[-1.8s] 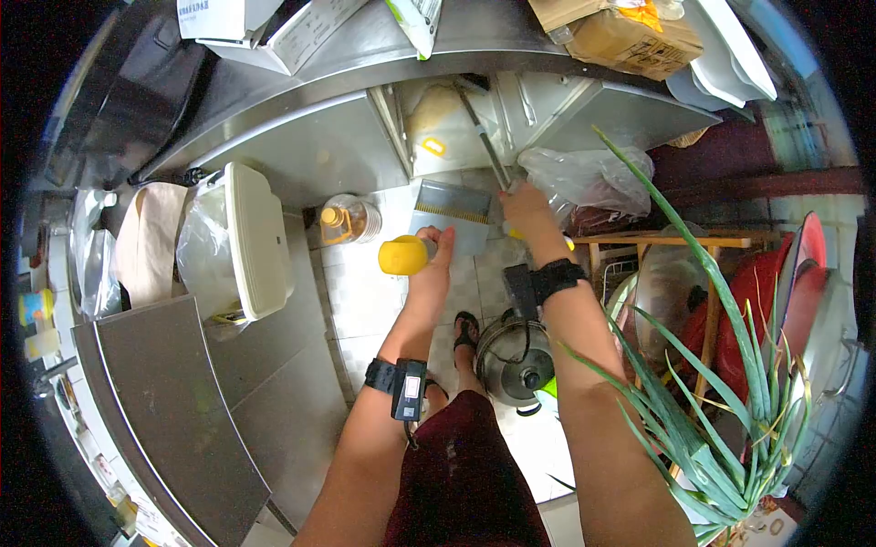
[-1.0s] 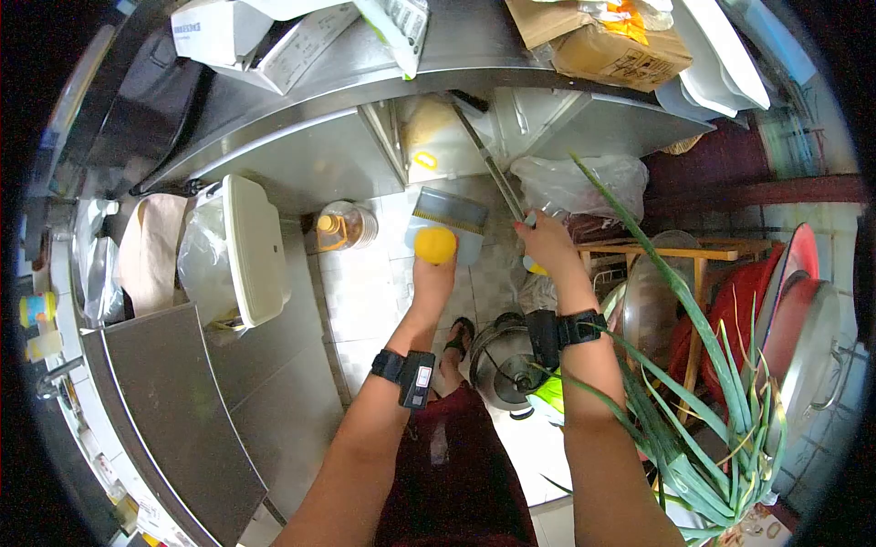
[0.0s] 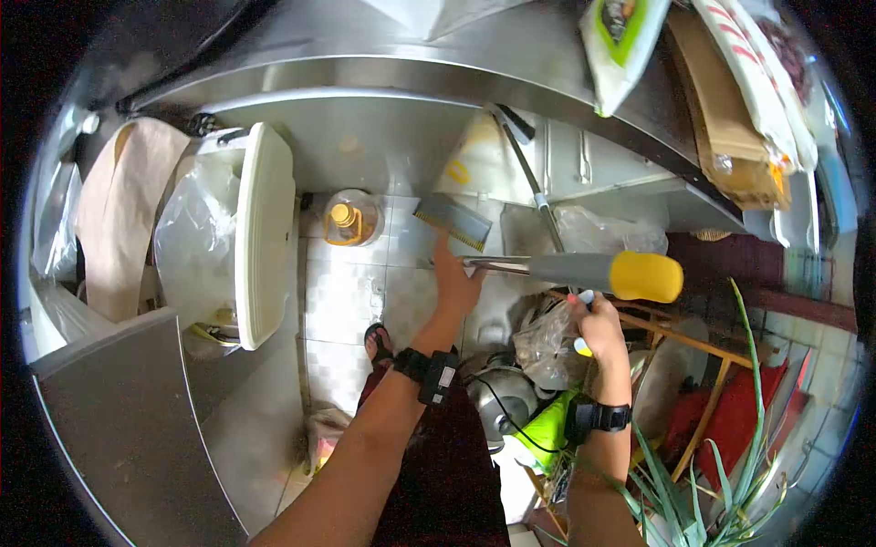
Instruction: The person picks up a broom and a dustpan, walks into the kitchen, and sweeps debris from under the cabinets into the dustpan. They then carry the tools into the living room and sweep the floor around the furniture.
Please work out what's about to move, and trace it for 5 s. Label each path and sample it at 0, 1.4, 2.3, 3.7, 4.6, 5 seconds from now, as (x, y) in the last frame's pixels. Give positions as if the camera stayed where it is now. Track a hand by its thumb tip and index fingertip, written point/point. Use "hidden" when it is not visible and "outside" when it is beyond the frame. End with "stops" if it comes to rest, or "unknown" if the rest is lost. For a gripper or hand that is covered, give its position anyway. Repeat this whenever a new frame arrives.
broom with metal pole and yellow grip: (541, 201) (525, 214) (528, 223) (528, 220) (552, 243) (555, 242)
clear plastic storage bag with yellow handle: (472, 161) (472, 161) (479, 175) (500, 235) (406, 375) (366, 440)
left hand: (480, 266)/(449, 238) (480, 187)/(481, 192) (492, 186)/(486, 188) (500, 265)/(507, 266) (396, 472)/(407, 452) outside
right hand: (573, 299)/(579, 297) (556, 310)/(568, 301) (560, 328)/(559, 326) (583, 326)/(585, 322) (587, 324)/(591, 324) (591, 330)/(593, 325)

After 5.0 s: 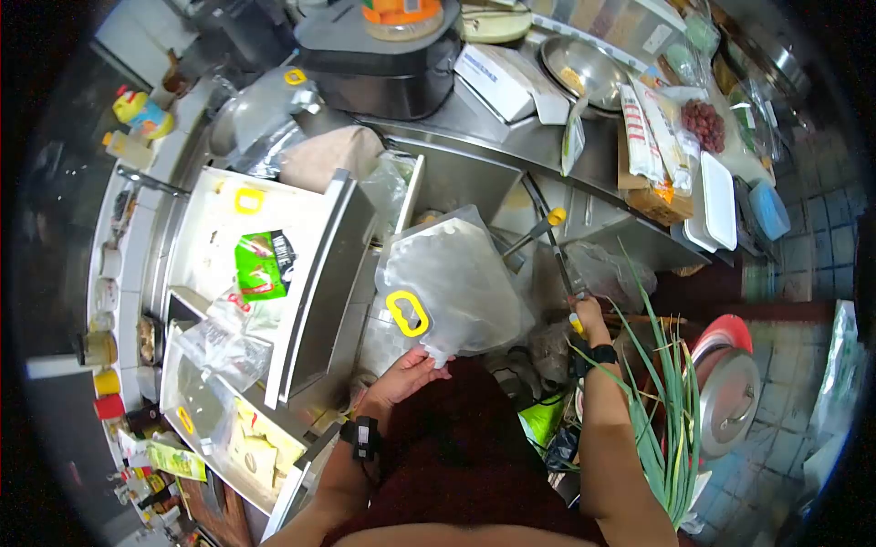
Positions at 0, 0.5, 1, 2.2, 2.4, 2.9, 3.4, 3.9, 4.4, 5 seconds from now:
broom with metal pole and yellow grip: (554, 246) (554, 243) (557, 244) (568, 242) (577, 237) (566, 217) (585, 231) (582, 229) (579, 246) (568, 240)
clear plastic storage bag with yellow handle: (452, 284) (258, 279) stops
left hand: (433, 360)/(444, 345) (317, 374)/(309, 343) (389, 342)/(389, 314) (544, 223)/(538, 228) (539, 221)/(533, 225) (538, 225)/(530, 226) (538, 230)/(530, 233) (539, 228)/(532, 232) (541, 238)/(532, 240) (545, 244)/(536, 244)
right hand: (573, 301)/(575, 301) (576, 289)/(581, 290) (572, 286)/(577, 288) (565, 277)/(559, 282) (586, 270)/(580, 277) (567, 236)/(569, 238) (596, 262)/(598, 265) (591, 262)/(591, 262) (587, 275)/(590, 273) (571, 267)/(572, 270)

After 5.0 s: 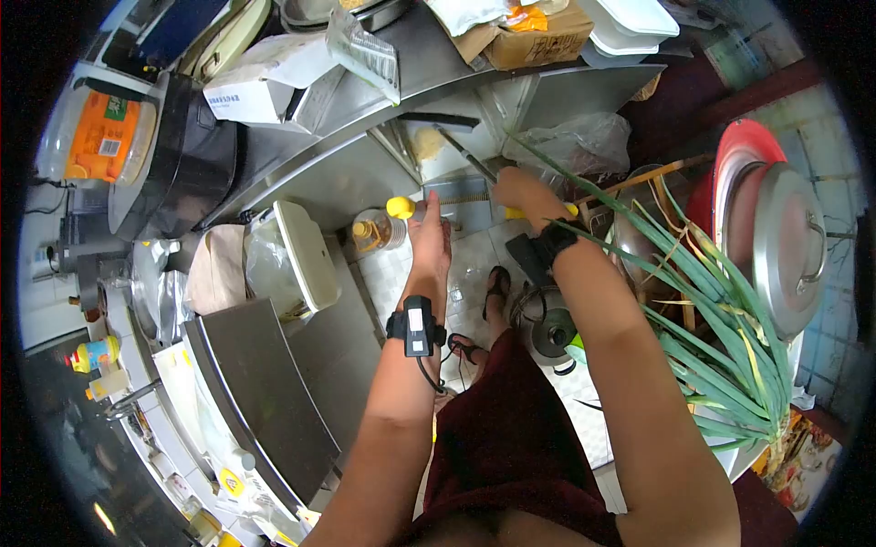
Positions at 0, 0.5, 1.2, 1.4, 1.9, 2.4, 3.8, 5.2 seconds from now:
gray long-handled dustpan: (458, 205) (459, 194) (444, 198) (435, 199) (421, 221) (420, 233) (435, 222) (428, 222)
broom with metal pole and yellow grip: (472, 160) (475, 142) (463, 143) (461, 145) (455, 157) (457, 163) (472, 187) (460, 191)
left hand: (435, 195)/(429, 200) (420, 181)/(424, 193) (465, 243)/(459, 251) (462, 273)/(459, 278) (479, 305)/(475, 301) (464, 314)/(476, 313) (488, 313)/(486, 317) (487, 311)/(485, 315)
right hand: (496, 188)/(503, 188) (505, 170)/(518, 160) (487, 174)/(499, 164) (492, 173)/(500, 169) (485, 189)/(498, 180) (491, 191)/(501, 182) (511, 215)/(527, 201) (500, 227)/(509, 227)

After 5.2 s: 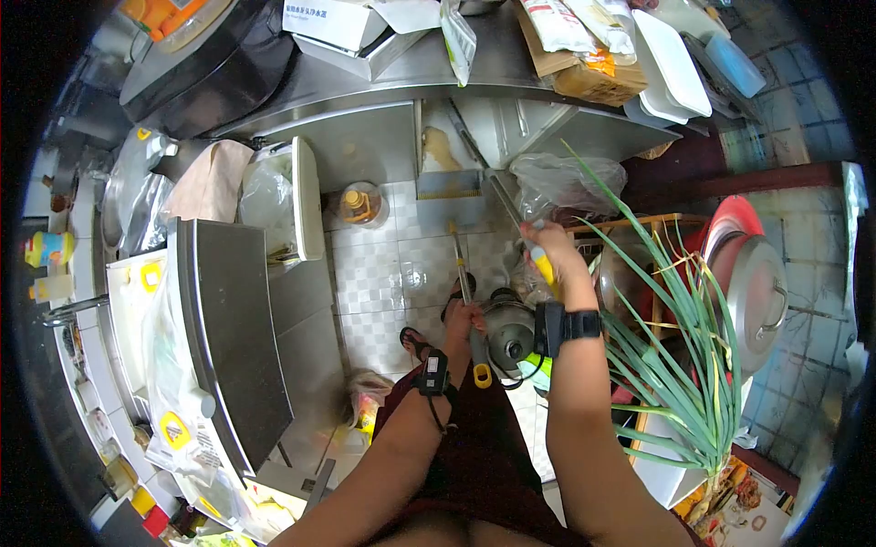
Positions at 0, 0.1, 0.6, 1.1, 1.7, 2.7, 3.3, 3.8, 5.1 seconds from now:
broom with metal pole and yellow grip: (494, 182) (493, 168) (479, 148) (483, 186) (491, 194) (492, 184) (497, 205) (506, 208) (484, 220)
right hand: (522, 224)/(527, 227) (519, 203)/(520, 208) (494, 165)/(486, 178) (515, 233)/(504, 236) (538, 263)/(529, 264) (536, 254)/(529, 260) (532, 273)/(526, 290) (549, 280)/(539, 298) (500, 277)/(510, 273)

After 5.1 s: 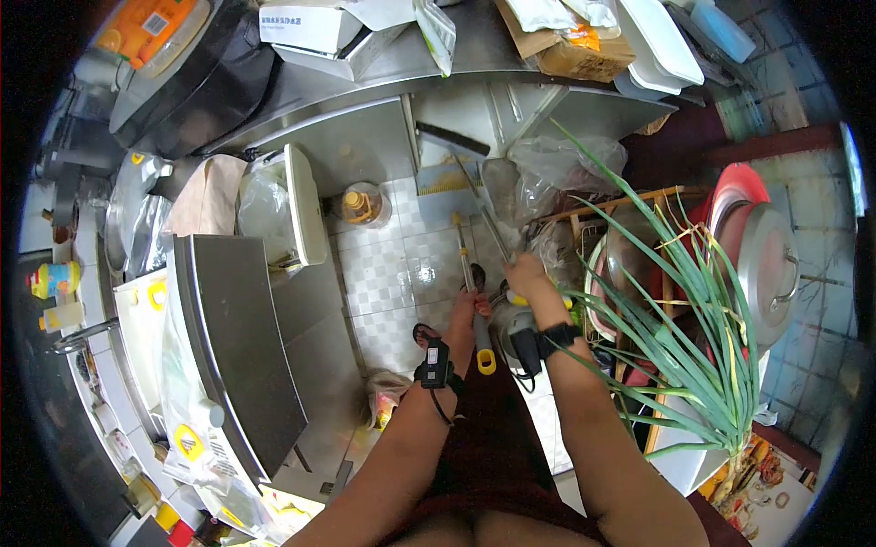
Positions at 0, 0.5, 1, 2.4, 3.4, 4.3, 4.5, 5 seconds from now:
broom with metal pole and yellow grip: (483, 209) (486, 184) (478, 202) (489, 202) (490, 202) (494, 193) (478, 212) (477, 139)
right hand: (504, 266)/(514, 261) (526, 247)/(526, 249) (522, 274)/(518, 278) (541, 282)/(534, 285) (525, 286)/(527, 278) (512, 269)/(516, 270) (509, 281)/(510, 281) (492, 171)/(503, 167)

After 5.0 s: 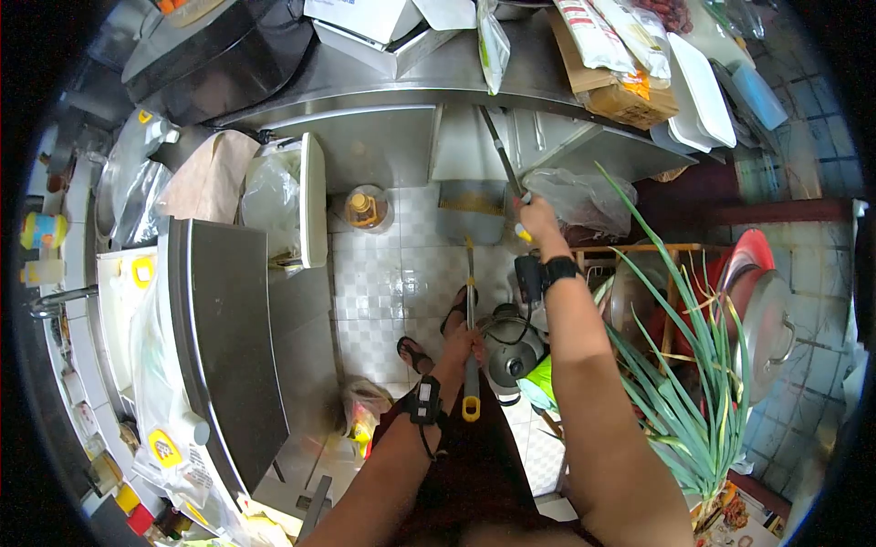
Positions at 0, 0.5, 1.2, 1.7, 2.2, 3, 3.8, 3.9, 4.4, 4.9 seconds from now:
broom with metal pole and yellow grip: (506, 164) (508, 158) (516, 208) (510, 211) (511, 209) (484, 144) (478, 137) (475, 147) (486, 132) (505, 148)
left hand: (479, 330)/(475, 334) (501, 318)/(497, 317) (488, 322)/(486, 321) (486, 323)/(483, 322) (484, 322)/(479, 325) (472, 321)/(471, 316) (465, 310)/(464, 309) (466, 311)/(463, 312) (469, 310)/(466, 299) (470, 312)/(472, 313)
right hand: (517, 200)/(527, 197) (524, 191)/(528, 186) (528, 285)/(534, 282) (527, 282)/(528, 282) (527, 282)/(530, 279) (479, 165)/(480, 176) (475, 169)/(480, 168) (478, 176)/(484, 177) (486, 151)/(496, 150) (508, 170)/(518, 168)

